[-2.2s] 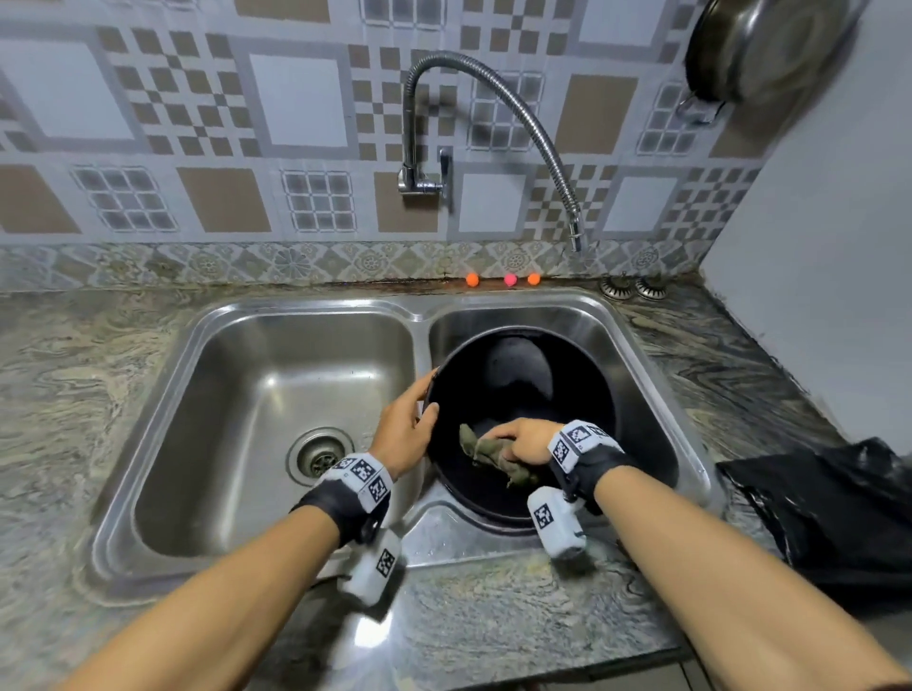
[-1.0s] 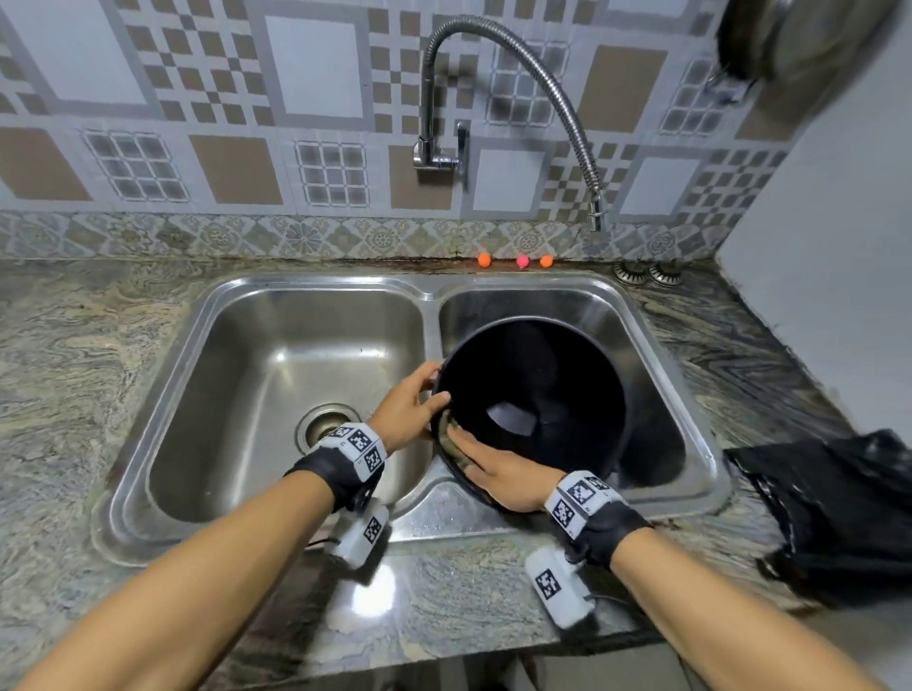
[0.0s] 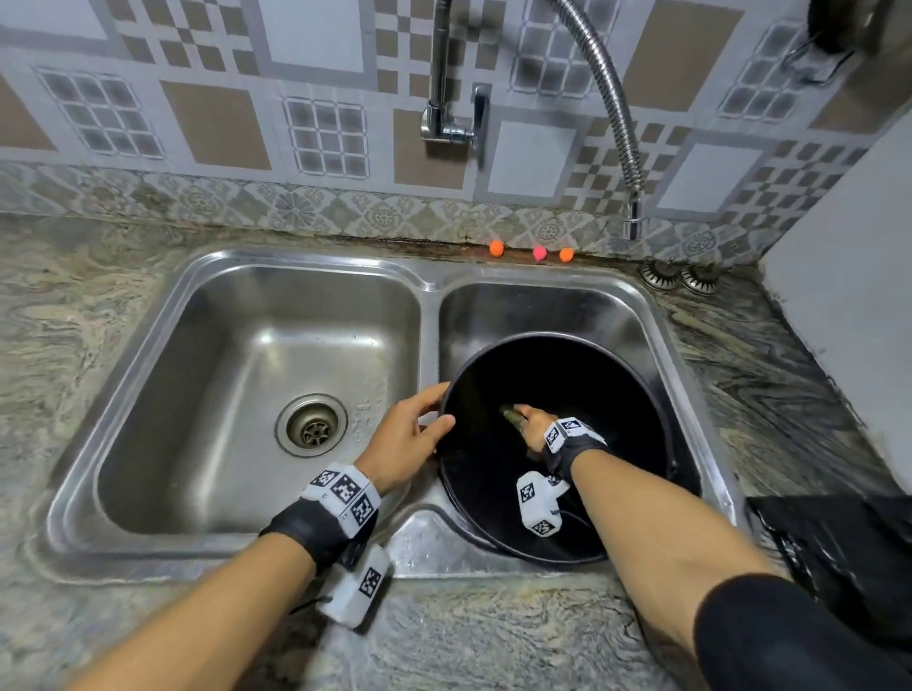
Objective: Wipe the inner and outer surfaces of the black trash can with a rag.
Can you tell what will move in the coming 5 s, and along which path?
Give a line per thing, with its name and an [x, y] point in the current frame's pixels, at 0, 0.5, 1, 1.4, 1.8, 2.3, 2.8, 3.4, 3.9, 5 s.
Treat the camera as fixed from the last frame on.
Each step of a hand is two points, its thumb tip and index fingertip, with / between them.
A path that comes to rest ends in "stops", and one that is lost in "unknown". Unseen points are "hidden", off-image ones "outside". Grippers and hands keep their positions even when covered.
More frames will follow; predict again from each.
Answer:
black trash can: [556, 445] [559, 444] [522, 444] [529, 443] [530, 449] [531, 448] [526, 443] [531, 438] [536, 439] [529, 424]
olive green rag: [513, 416] [507, 424] [442, 464] [513, 461] [520, 415] [491, 431] [449, 492] [514, 419] [503, 420] [511, 415]
left hand: [449, 416]/[462, 383] [453, 417]/[466, 382] [441, 361]/[441, 377] [441, 397]/[466, 358] [437, 410]/[450, 372] [429, 419]/[446, 381] [435, 407]/[448, 371] [424, 424]/[438, 376] [420, 436]/[431, 391] [427, 395]/[451, 353]
right hand: [513, 423]/[513, 405] [522, 445]/[506, 406] [454, 487]/[438, 437] [535, 468]/[505, 454] [515, 425]/[526, 415] [485, 423]/[486, 424] [473, 521]/[443, 488] [519, 406]/[511, 397] [493, 419]/[494, 409] [515, 418]/[509, 408]

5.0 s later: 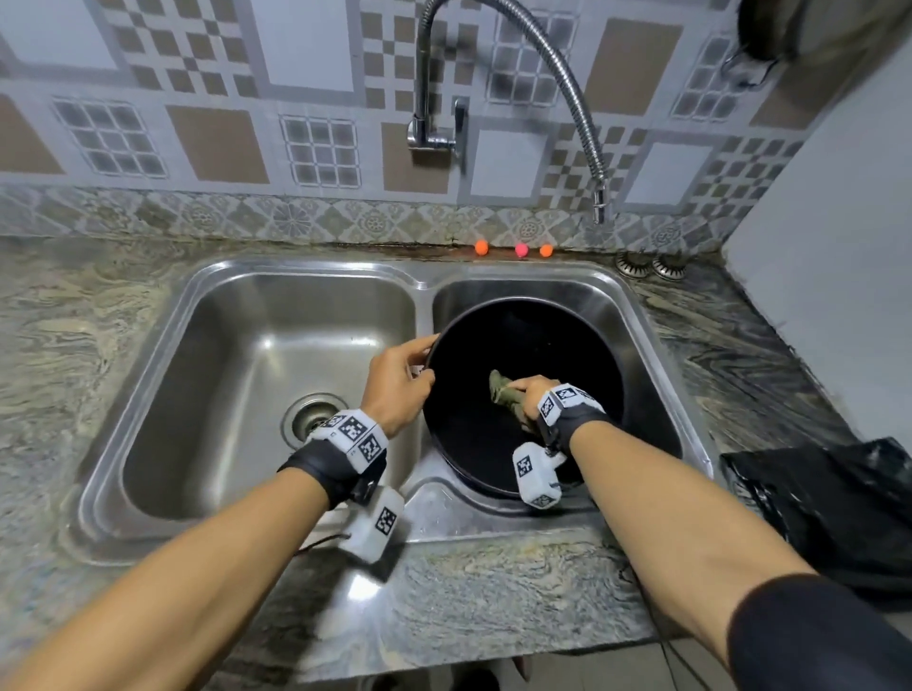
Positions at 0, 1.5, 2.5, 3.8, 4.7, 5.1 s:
black trash can: [523, 395] [522, 410] [526, 409] [524, 408] [525, 372] [548, 378]
olive green rag: [506, 395] [481, 460] [490, 401] [503, 404] [506, 401] [715, 299]
left hand: [428, 375]/[448, 335] [445, 357]/[465, 341] [424, 402]/[437, 394] [426, 387]/[438, 356] [436, 387]/[443, 358] [444, 413]/[454, 376]
right hand: [510, 396]/[503, 389] [500, 467]/[475, 454] [496, 415]/[484, 390] [515, 419]/[507, 412] [521, 395]/[502, 376] [760, 301]/[723, 273]

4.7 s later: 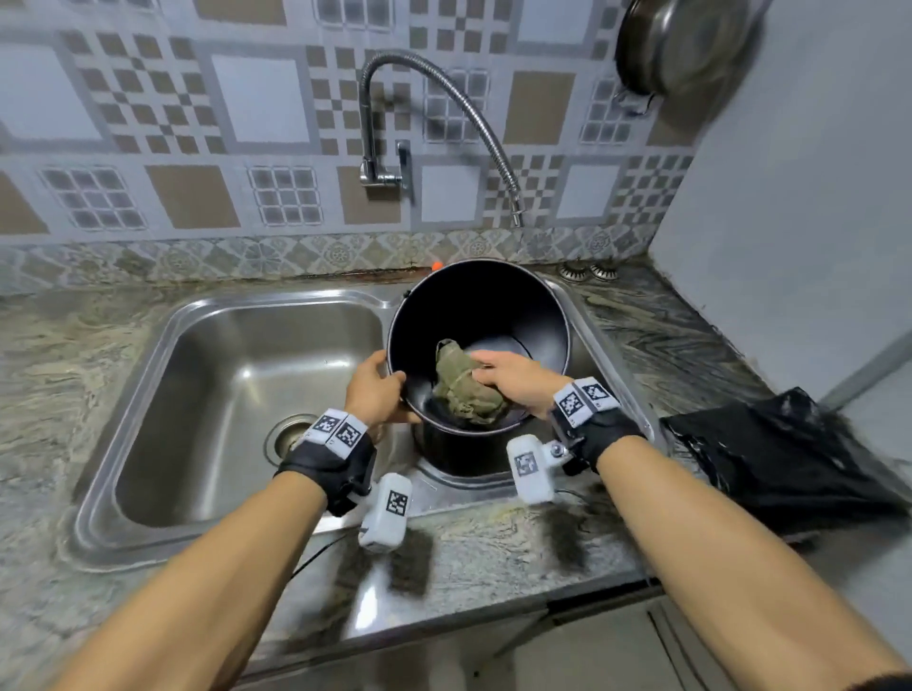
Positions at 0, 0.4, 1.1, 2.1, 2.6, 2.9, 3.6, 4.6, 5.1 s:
black trash can: [477, 359] [492, 355] [451, 394] [492, 397] [485, 392] [480, 392] [467, 396] [464, 391] [448, 390]
olive green rag: [463, 385] [614, 275] [528, 287] [422, 314] [419, 321] [506, 335] [554, 348] [321, 335] [524, 335]
left hand: [401, 380]/[405, 355] [406, 392]/[412, 362] [356, 444]/[353, 400] [381, 372]/[395, 366] [371, 372]/[382, 363] [383, 364]/[397, 357] [346, 355]/[368, 355] [320, 380]/[310, 350] [323, 362]/[321, 337]
right hand: [474, 377]/[458, 365] [644, 270]/[620, 255] [527, 328]/[530, 313] [434, 304]/[451, 254] [425, 323]/[420, 297] [516, 304]/[504, 314] [566, 328]/[560, 323] [325, 334]/[315, 309] [535, 322]/[531, 305]

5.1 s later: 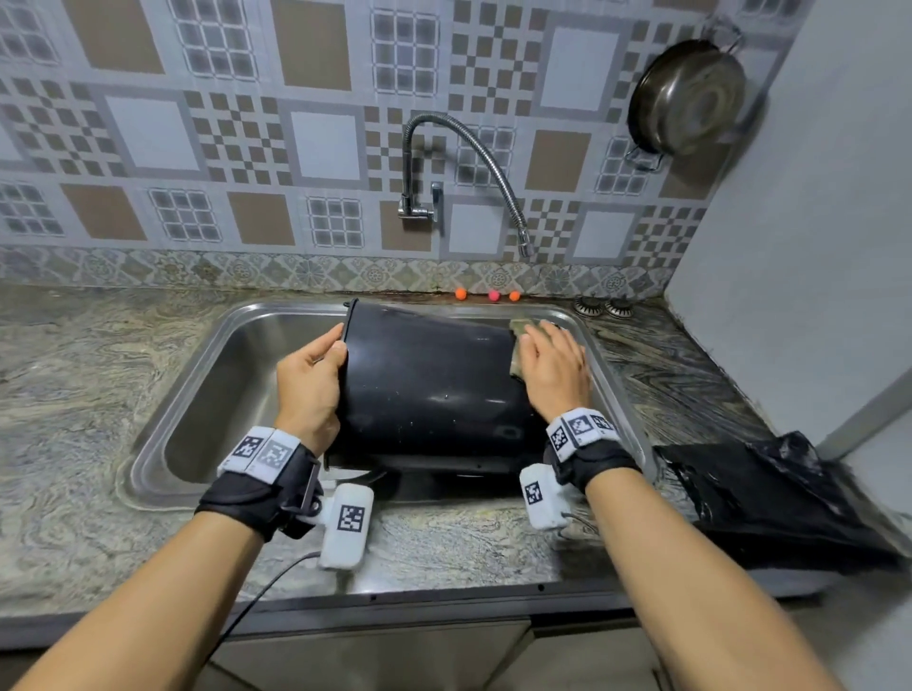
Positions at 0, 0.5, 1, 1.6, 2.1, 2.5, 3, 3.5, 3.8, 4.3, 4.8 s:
black trash can: [445, 388] [443, 389] [460, 383] [448, 385] [462, 390] [447, 382] [450, 386] [466, 391] [486, 394] [455, 389] [444, 385]
olive green rag: [519, 349] [553, 360] [386, 328] [553, 357] [391, 302] [485, 340] [544, 358] [589, 350] [433, 321] [521, 340] [542, 366]
left hand: [342, 350]/[344, 331] [337, 398]/[332, 356] [356, 353]/[353, 324] [352, 388]/[349, 342] [372, 351]/[368, 322] [350, 334]/[355, 311] [363, 338]/[367, 315] [359, 348]/[360, 322] [393, 335]/[391, 317] [362, 339]/[357, 321] [350, 370]/[347, 331]
right hand: [528, 338]/[528, 324] [573, 338]/[570, 333] [396, 332]/[398, 303] [565, 343]/[564, 348] [400, 290]/[395, 272] [493, 338]/[497, 318] [550, 374]/[544, 367] [610, 353]/[595, 346] [457, 304]/[451, 285] [523, 350]/[540, 330] [560, 348]/[570, 350]

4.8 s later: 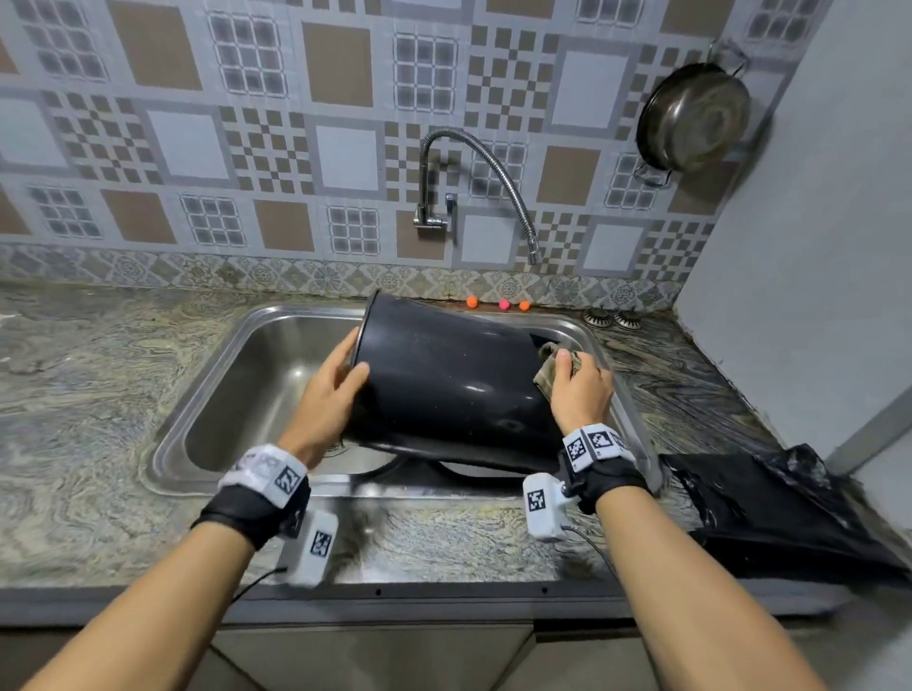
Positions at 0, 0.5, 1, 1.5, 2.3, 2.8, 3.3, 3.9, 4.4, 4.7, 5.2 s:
black trash can: [453, 383] [469, 383] [474, 384] [462, 385] [477, 391] [458, 386] [459, 387] [475, 395] [455, 386] [457, 384] [479, 395]
olive green rag: [549, 369] [473, 319] [388, 317] [562, 370] [381, 325] [550, 356] [557, 372] [384, 327] [561, 369] [560, 369] [388, 315]
left hand: [364, 365]/[362, 328] [372, 355]/[371, 331] [377, 336]/[376, 317] [376, 321]/[382, 304] [372, 337]/[369, 314] [370, 326]/[391, 329] [357, 379]/[370, 362] [370, 338]/[386, 344] [362, 324]/[376, 323] [354, 390]/[356, 357] [396, 349]/[396, 327]
right hand: [566, 352]/[576, 355] [497, 287]/[493, 273] [395, 338]/[394, 307] [568, 361]/[574, 347] [387, 329]/[381, 306] [558, 354]/[561, 344] [577, 352]/[575, 350] [395, 333]/[390, 308] [575, 359]/[575, 347] [578, 357]/[575, 351] [404, 317]/[394, 297]

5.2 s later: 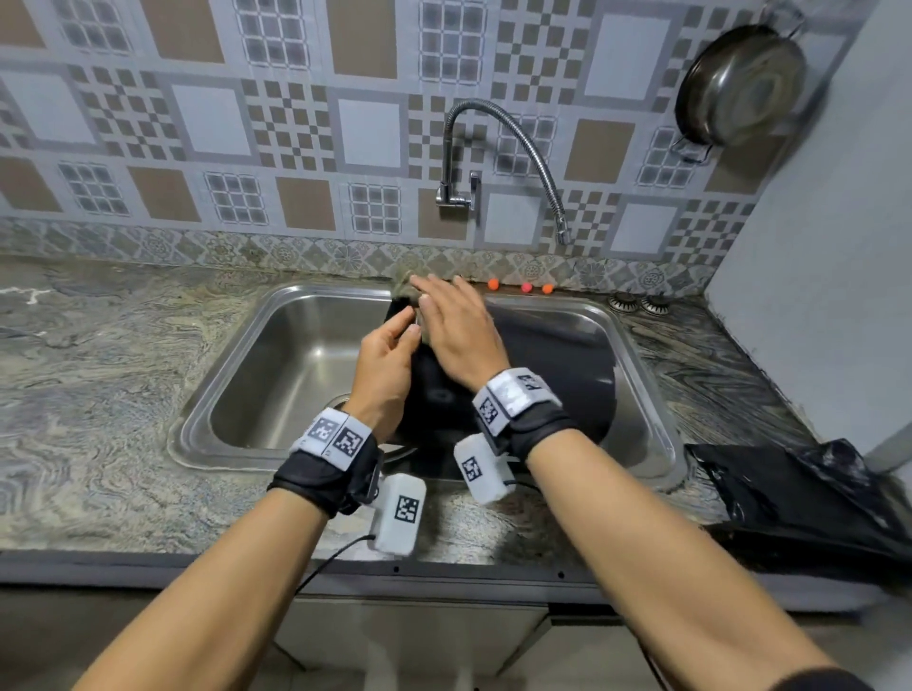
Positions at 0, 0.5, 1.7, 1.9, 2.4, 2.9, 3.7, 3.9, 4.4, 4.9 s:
black trash can: [502, 379] [479, 370] [469, 366] [468, 365] [476, 369] [477, 364] [480, 366] [490, 348] [501, 322] [530, 335]
olive green rag: [410, 295] [581, 343] [507, 317] [574, 339] [586, 343] [450, 314] [593, 359] [544, 288] [557, 285] [689, 343]
left hand: [418, 330]/[418, 308] [386, 318]/[399, 295] [364, 324]/[372, 302] [366, 314]/[376, 296] [370, 356]/[379, 327] [369, 328]/[374, 307] [380, 322]/[385, 302] [393, 290]/[399, 273] [397, 264]/[405, 253] [448, 270]/[454, 260]
right hand: [426, 297]/[416, 277] [594, 346]/[595, 334] [509, 327]/[510, 304] [584, 338]/[589, 322] [603, 325]/[605, 307] [455, 324]/[459, 297] [614, 344]/[621, 331] [551, 300]/[559, 271] [553, 311]/[560, 282] [689, 336]/[692, 328]

